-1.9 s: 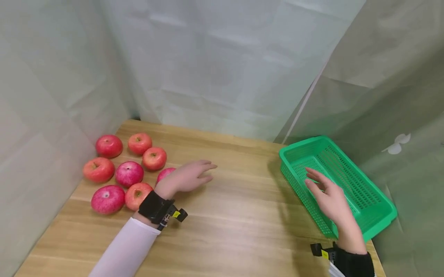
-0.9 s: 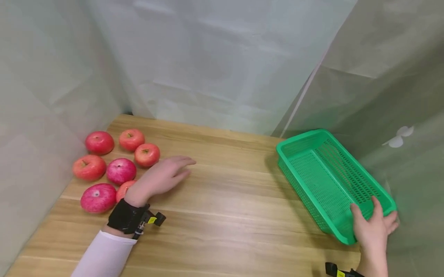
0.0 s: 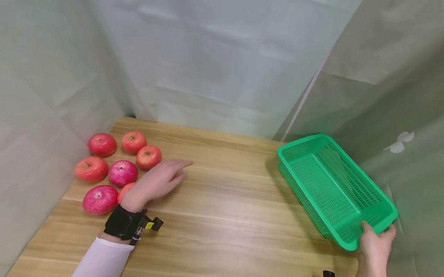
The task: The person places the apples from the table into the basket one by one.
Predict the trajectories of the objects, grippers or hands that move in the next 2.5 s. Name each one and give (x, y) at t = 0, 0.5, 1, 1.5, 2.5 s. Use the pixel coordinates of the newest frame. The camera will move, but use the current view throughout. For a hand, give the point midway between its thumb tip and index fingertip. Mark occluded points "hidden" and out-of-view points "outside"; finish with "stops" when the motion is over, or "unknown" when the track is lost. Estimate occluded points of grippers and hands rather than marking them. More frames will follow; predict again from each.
green plastic basket: (334, 189) (327, 187) (319, 186) (306, 178) (268, 165)
left hand: (182, 169) (175, 170) (172, 171) (170, 172) (165, 172)
right hand: (372, 220) (367, 216) (359, 206) (344, 194) (307, 171)

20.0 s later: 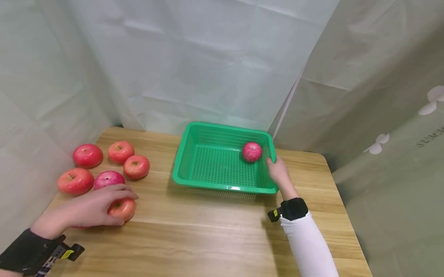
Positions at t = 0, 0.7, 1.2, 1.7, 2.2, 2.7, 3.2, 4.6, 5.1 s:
orange-red apple: (121, 208) (121, 209) (122, 209) (123, 208) (123, 209) (123, 209) (123, 209) (127, 195) (140, 181)
left hand: (124, 212) (123, 217) (123, 216) (123, 216) (123, 216) (123, 217) (123, 215) (128, 199) (138, 183)

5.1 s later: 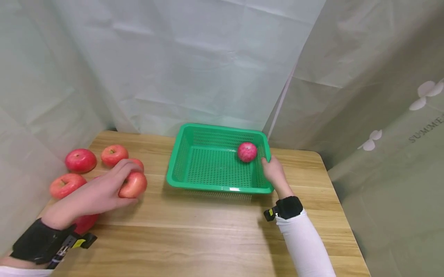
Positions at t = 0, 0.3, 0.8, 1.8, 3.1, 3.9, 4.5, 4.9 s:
orange-red apple: (132, 185) (149, 177) (180, 169) (211, 163) (237, 167) (243, 171) (248, 174) (250, 176)
left hand: (132, 186) (150, 181) (179, 174) (212, 165) (236, 171) (241, 174) (247, 178) (249, 178)

